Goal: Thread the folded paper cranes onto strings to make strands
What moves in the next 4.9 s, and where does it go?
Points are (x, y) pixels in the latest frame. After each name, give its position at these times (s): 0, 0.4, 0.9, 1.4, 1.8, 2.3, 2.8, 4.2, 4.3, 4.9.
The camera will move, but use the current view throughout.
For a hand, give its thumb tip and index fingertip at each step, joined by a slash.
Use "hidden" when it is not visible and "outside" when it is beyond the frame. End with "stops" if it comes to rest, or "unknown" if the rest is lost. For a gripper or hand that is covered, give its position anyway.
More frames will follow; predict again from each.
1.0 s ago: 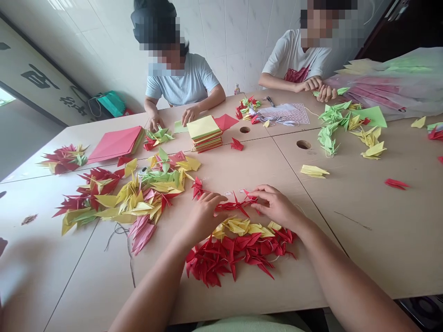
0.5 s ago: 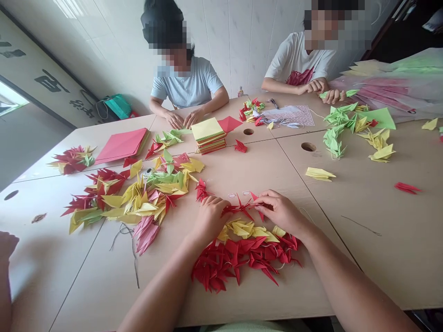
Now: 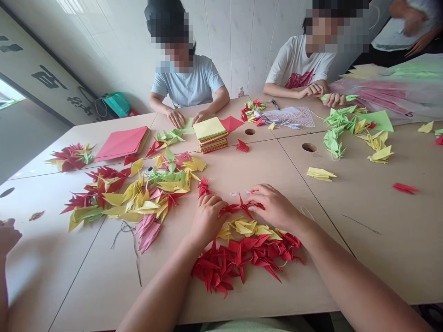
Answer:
left hand: (228, 213)/(230, 207) (228, 211)/(229, 209) (226, 212)/(228, 206) (224, 211)/(226, 208) (226, 211)/(228, 208) (228, 211)/(230, 208) (223, 212)/(226, 201) (219, 212)/(220, 183) stops
right hand: (251, 205)/(247, 205) (253, 204)/(251, 208) (261, 203)/(256, 201) (261, 205)/(256, 202) (254, 205)/(253, 208) (238, 210)/(235, 207) (244, 207)/(242, 205) (230, 204)/(227, 206) (229, 204)/(226, 204) (230, 204)/(231, 202)

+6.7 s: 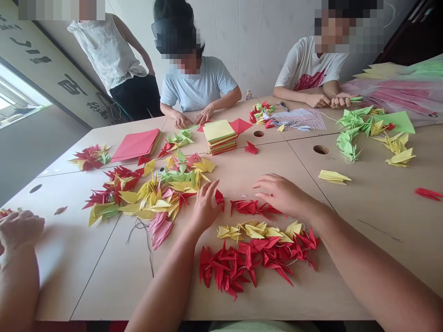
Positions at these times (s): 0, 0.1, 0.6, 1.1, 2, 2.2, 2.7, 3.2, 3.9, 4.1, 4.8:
thin strand of red paper cranes: (246, 207) (247, 206) (253, 205) (255, 202) (252, 204) (253, 203) (249, 204) (248, 203) (244, 203) (243, 203) (235, 200)
left hand: (218, 204)/(220, 182) (217, 204)/(221, 185) (217, 206)/(228, 191) (234, 208)/(232, 202) (214, 201)/(217, 196) (217, 202)/(220, 195) (219, 201)/(223, 196) (219, 201)/(224, 197) stops
right hand: (256, 193)/(252, 190) (273, 193)/(267, 188) (288, 208)/(282, 196) (285, 207)/(280, 201) (291, 199)/(288, 201) (291, 199)/(288, 201) (279, 198)/(275, 202) (270, 204)/(267, 204) (256, 205)/(254, 203) (242, 209)/(244, 203) (236, 200)/(233, 200)

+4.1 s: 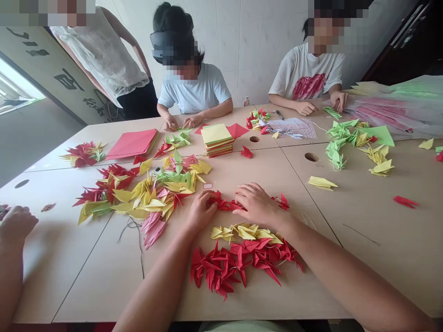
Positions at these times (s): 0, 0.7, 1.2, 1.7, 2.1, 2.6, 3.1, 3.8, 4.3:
thin strand of red paper cranes: (237, 205) (229, 202) (226, 201) (225, 202) (237, 207) (242, 207) (243, 207) (237, 207) (232, 208)
left hand: (215, 203)/(219, 199) (217, 204)/(220, 200) (211, 199)/(220, 196) (211, 201)/(218, 195) (210, 202)/(214, 196) (201, 207)/(207, 197) (200, 208)/(201, 197) stops
right hand: (235, 210)/(237, 205) (230, 202)/(227, 202) (223, 206)/(224, 201) (227, 204)/(227, 205) (250, 195)/(250, 195) (285, 204)/(279, 196) (287, 203)/(281, 202) (272, 206)/(267, 204) (253, 221)/(247, 210)

